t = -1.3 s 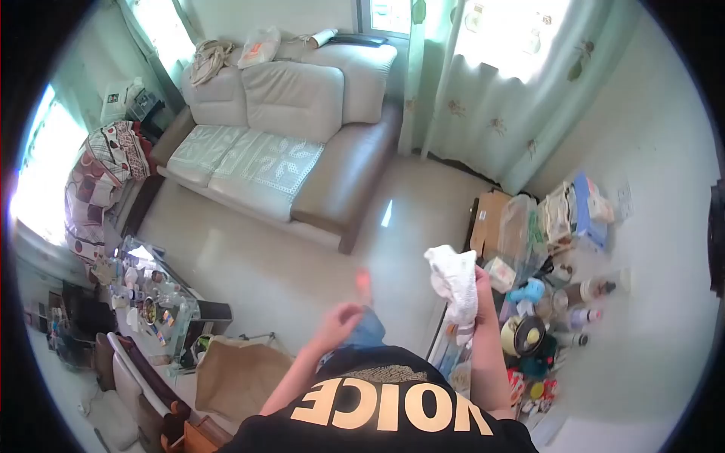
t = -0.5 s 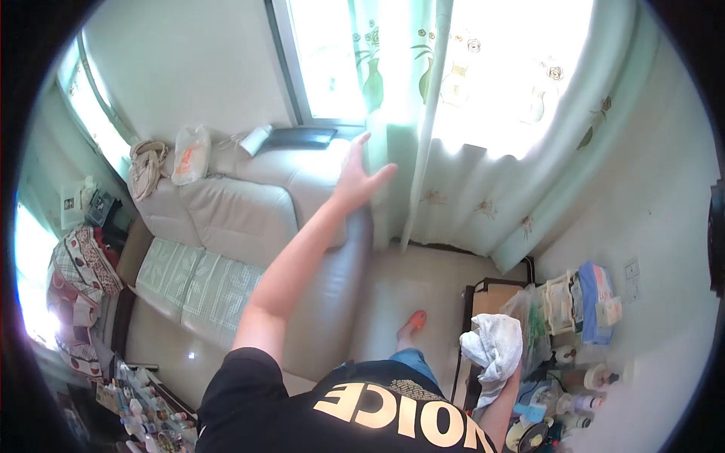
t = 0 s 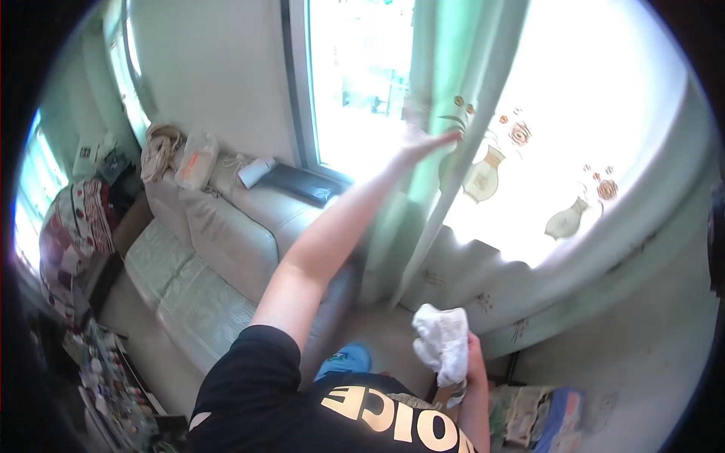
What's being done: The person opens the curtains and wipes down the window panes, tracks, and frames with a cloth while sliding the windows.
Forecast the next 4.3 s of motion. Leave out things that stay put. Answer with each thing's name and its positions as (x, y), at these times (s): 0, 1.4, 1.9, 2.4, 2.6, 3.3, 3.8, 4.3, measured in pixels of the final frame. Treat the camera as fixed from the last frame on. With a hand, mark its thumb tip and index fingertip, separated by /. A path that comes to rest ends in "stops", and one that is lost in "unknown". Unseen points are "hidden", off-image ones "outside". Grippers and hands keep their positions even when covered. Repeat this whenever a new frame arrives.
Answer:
white cleaning cloth: (443, 342) (664, 252) (674, 258) (683, 264) (669, 249) (538, 35) (573, 61) outside
pale green curtain with vase pattern: (532, 170) (608, 281) (636, 301) (644, 289) (649, 251) (614, 243) stops
sliding window pane with metal frame and latch: (362, 85) (362, 85) (362, 85) (359, 92) (374, 84) (456, 70) (501, 68) (511, 29)
left hand: (462, 139)/(402, 96) (452, 196)/(460, 191) (472, 146)/(460, 116) (477, 143)/(461, 114) (480, 142)/(462, 112) (515, 184)/(513, 142) (528, 208)/(532, 200) (380, 62)/(363, 47)
right hand: (446, 336)/(444, 323) (610, 243)/(618, 231) (621, 265)/(627, 256) (635, 244)/(641, 236) (641, 202)/(648, 194) (534, 40)/(543, 28) (538, 69)/(551, 65) outside

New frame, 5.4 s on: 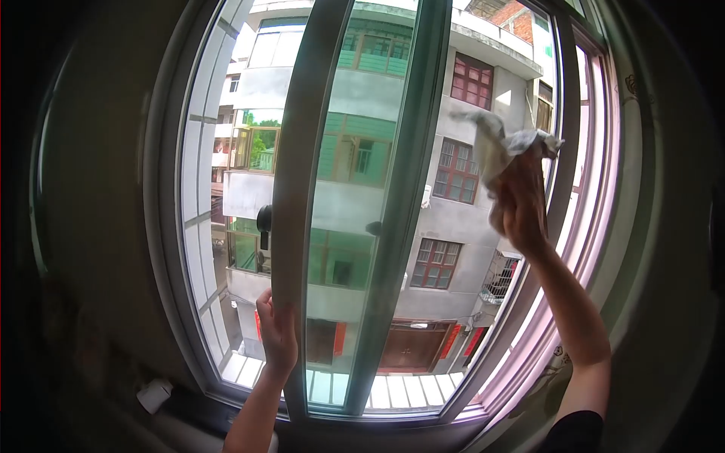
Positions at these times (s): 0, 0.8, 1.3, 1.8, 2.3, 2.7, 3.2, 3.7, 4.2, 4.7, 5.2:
white cleaning cloth: (507, 147) (392, 303) (338, 362) (343, 416) (320, 391) (296, 358) (315, 424) (377, 429) (460, 389) (548, 327) (473, 407)
left hand: (287, 305)/(277, 290) (289, 310)/(279, 291) (265, 305)/(276, 285) (283, 301)/(280, 287) (235, 305)/(285, 305) (226, 305)/(288, 317) (251, 316)/(287, 328) (260, 325)/(277, 321) (264, 327)/(277, 322) (270, 328)/(274, 318) (274, 330)/(274, 319)
right hand: (506, 187)/(499, 165) (359, 9)/(357, 12) (334, 382)/(315, 366) (353, 427)/(341, 424) (302, 269)/(287, 249) (304, 385)/(284, 368) (307, 435)/(296, 425) (381, 441)/(367, 430) (467, 400)/(460, 393) (532, 276)/(535, 261) (465, 401)/(478, 391)

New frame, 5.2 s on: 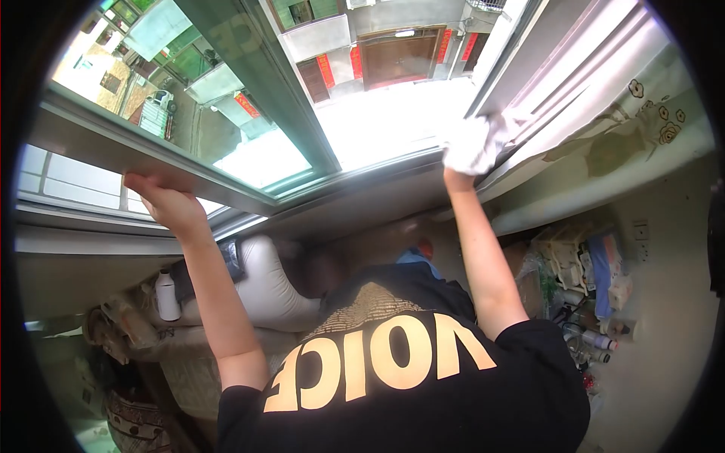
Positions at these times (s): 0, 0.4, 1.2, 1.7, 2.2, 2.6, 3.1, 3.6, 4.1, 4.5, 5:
white cleaning cloth: (476, 143) (443, 166) (445, 160) (327, 152) (272, 176) (303, 174) (228, 129) (123, 76) hidden hidden hidden
sliding window pane with metal frame and latch: (272, 79) (268, 81) (330, 22) (276, 34) outside stops
left hand: (120, 187)/(135, 156) (126, 183)/(144, 153) (164, 158)/(172, 142) (160, 185)/(144, 178) (116, 204)/(93, 210) (132, 187)/(116, 192) (128, 192)/(118, 200) (129, 196)/(120, 205) (129, 199)/(117, 208) (132, 200)/(122, 207) (132, 200)/(127, 207)
right hand: (462, 131)/(481, 118) (439, 150)/(445, 145) (434, 143)/(446, 133) (300, 146)/(315, 114) (276, 192)/(260, 158) (304, 178)/(307, 146) (256, 103)/(246, 67) unknown

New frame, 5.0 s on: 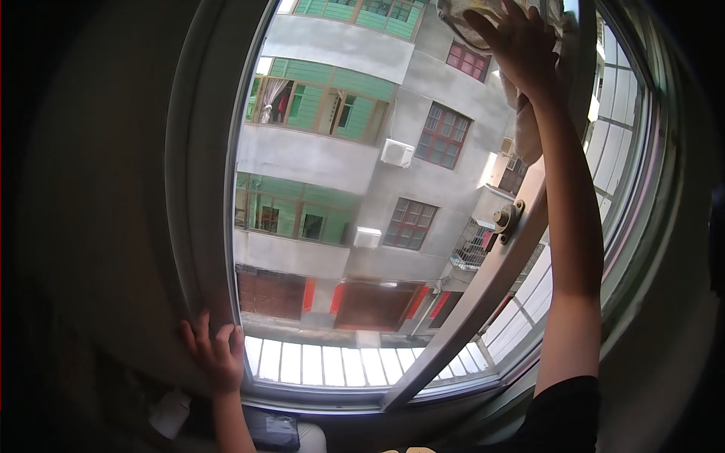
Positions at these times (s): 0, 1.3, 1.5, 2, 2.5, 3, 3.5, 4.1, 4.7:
white cleaning cloth: (504, 40) (359, 176) (283, 250) (274, 368) (309, 311) (326, 331) (367, 349) (394, 345) (432, 332)
left hand: (230, 330)/(224, 332) (235, 325)/(229, 329) (229, 332)/(223, 327) (220, 340)/(219, 327) (229, 333)/(222, 324) (237, 335)/(235, 328) (224, 336)/(233, 327) (228, 336)/(241, 329) (232, 335)/(244, 327)
right hand: (496, 13)/(517, 4) (246, 117)/(251, 91) (246, 254)/(234, 215) (272, 388)/(257, 368) (300, 336)/(279, 331) (310, 336)/(299, 324) (363, 361)/(345, 355) (379, 355)/(370, 343) (414, 335)/(426, 310)

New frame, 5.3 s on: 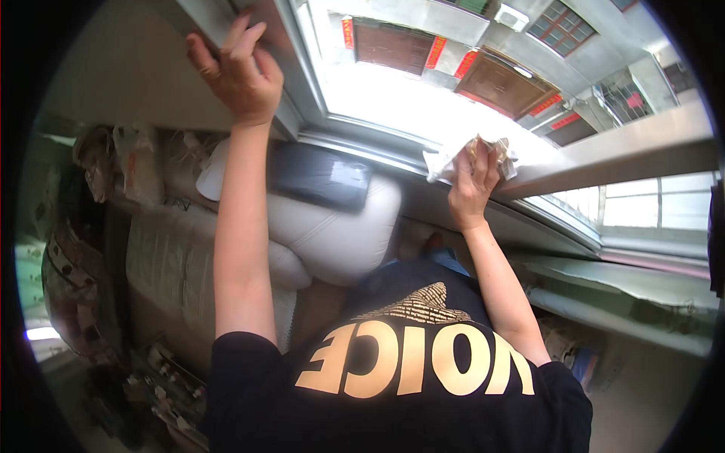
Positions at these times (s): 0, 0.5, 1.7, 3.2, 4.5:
white cleaning cloth: (473, 161) (357, 142) (427, 205) (384, 198) outside
left hand: (253, 43)/(258, 27) (262, 42)/(271, 22) (390, 195)/(397, 190) (355, 190)/(364, 185) (305, 258)/(300, 241)
right hand: (464, 172)/(462, 148) (348, 144)/(333, 124) (449, 179)/(429, 172) (401, 221)/(409, 172) (363, 32)/(396, 6)

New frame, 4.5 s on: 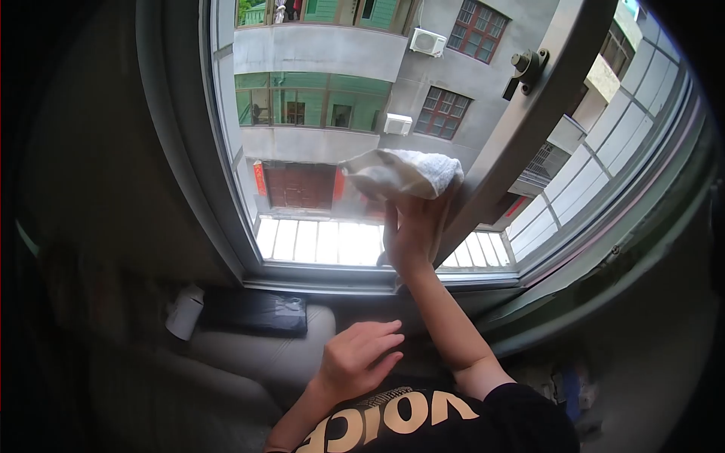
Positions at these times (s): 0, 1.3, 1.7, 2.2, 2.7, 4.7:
white cleaning cloth: (406, 178) (487, 66) (296, 121) (292, 161) hidden (417, 155)
left hand: (398, 352)/(399, 338) (300, 322)/(301, 320) (301, 322)/(302, 320) (303, 323)/(303, 320) (301, 320)/(302, 320) (309, 321)/(311, 320)
right hand: (388, 201)/(406, 182) outside (277, 134)/(266, 107) (298, 149)/(274, 146) outside (465, 36)/(501, 5)

